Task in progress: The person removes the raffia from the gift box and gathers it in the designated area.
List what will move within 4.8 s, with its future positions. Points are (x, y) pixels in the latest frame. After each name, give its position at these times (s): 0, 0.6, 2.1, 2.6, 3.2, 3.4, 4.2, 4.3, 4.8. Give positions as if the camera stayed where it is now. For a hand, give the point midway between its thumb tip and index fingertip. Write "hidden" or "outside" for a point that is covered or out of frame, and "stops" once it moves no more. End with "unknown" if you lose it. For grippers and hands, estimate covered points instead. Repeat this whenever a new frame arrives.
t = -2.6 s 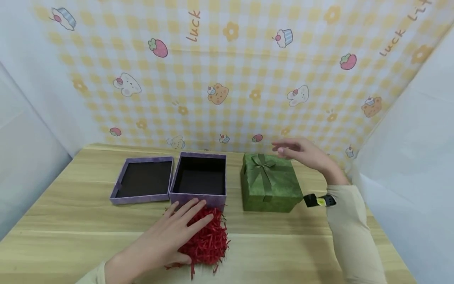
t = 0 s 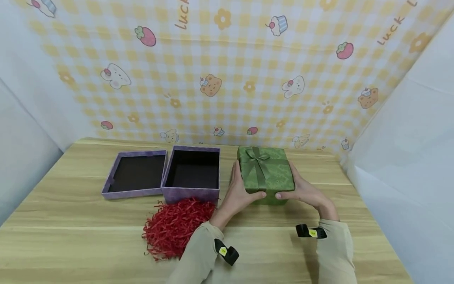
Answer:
green gift box lid with bow: (265, 170) (265, 170) (263, 166) (265, 163) (277, 159) (285, 159) (287, 161) (288, 161) (291, 158)
left hand: (248, 175) (249, 175) (247, 172) (248, 169) (259, 166) (265, 166) (266, 168) (266, 169) (251, 155)
right hand: (280, 175) (279, 175) (277, 171) (280, 168) (294, 167) (304, 167) (314, 169) (316, 169) (320, 165)

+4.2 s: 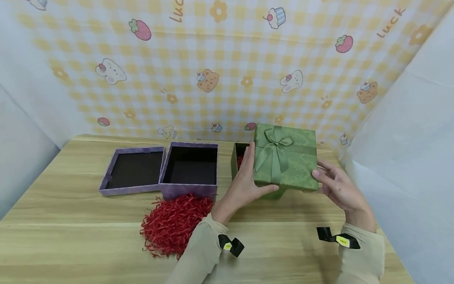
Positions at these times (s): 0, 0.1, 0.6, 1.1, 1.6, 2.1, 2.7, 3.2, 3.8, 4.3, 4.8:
green gift box lid with bow: (285, 157) (285, 157) (289, 154) (291, 149) (279, 151) (275, 156) (270, 165) (267, 160) (257, 153) (266, 155) (275, 155)
left hand: (264, 164) (264, 166) (248, 151) (239, 146) (237, 149) (234, 145) (229, 145) (230, 149) (225, 145) (237, 145) (245, 146)
right hand: (312, 165) (314, 165) (318, 161) (316, 159) (307, 165) (298, 171) (294, 179) (296, 165) (296, 160) (287, 163) (297, 160)

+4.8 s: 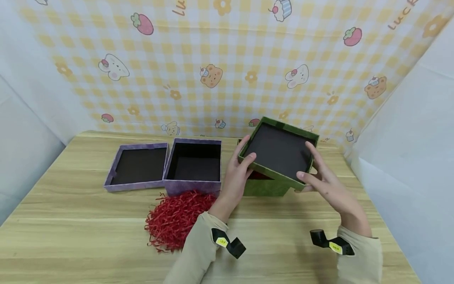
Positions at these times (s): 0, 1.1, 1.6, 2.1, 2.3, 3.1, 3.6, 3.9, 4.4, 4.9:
green gift box lid with bow: (279, 152) (317, 154) (322, 159) (320, 166) (316, 168) (311, 172) stops
left hand: (249, 144) (256, 158) (254, 163) stops
right hand: (302, 157) (351, 154) (353, 159) (348, 164) (343, 166) (333, 170) (330, 175) (329, 176) (342, 169) (313, 157)

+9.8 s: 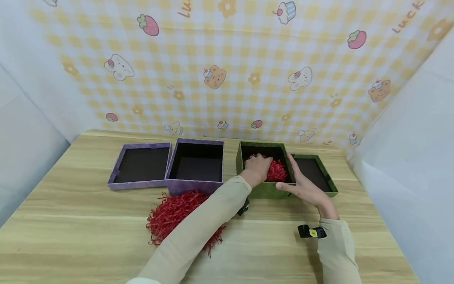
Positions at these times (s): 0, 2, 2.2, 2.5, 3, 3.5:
bunch of red raffia: (270, 170) (284, 197) (282, 212) (276, 229) (271, 230) (268, 227)
left hand: (269, 167) (288, 191) (285, 208) (277, 226) (275, 229) (279, 230)

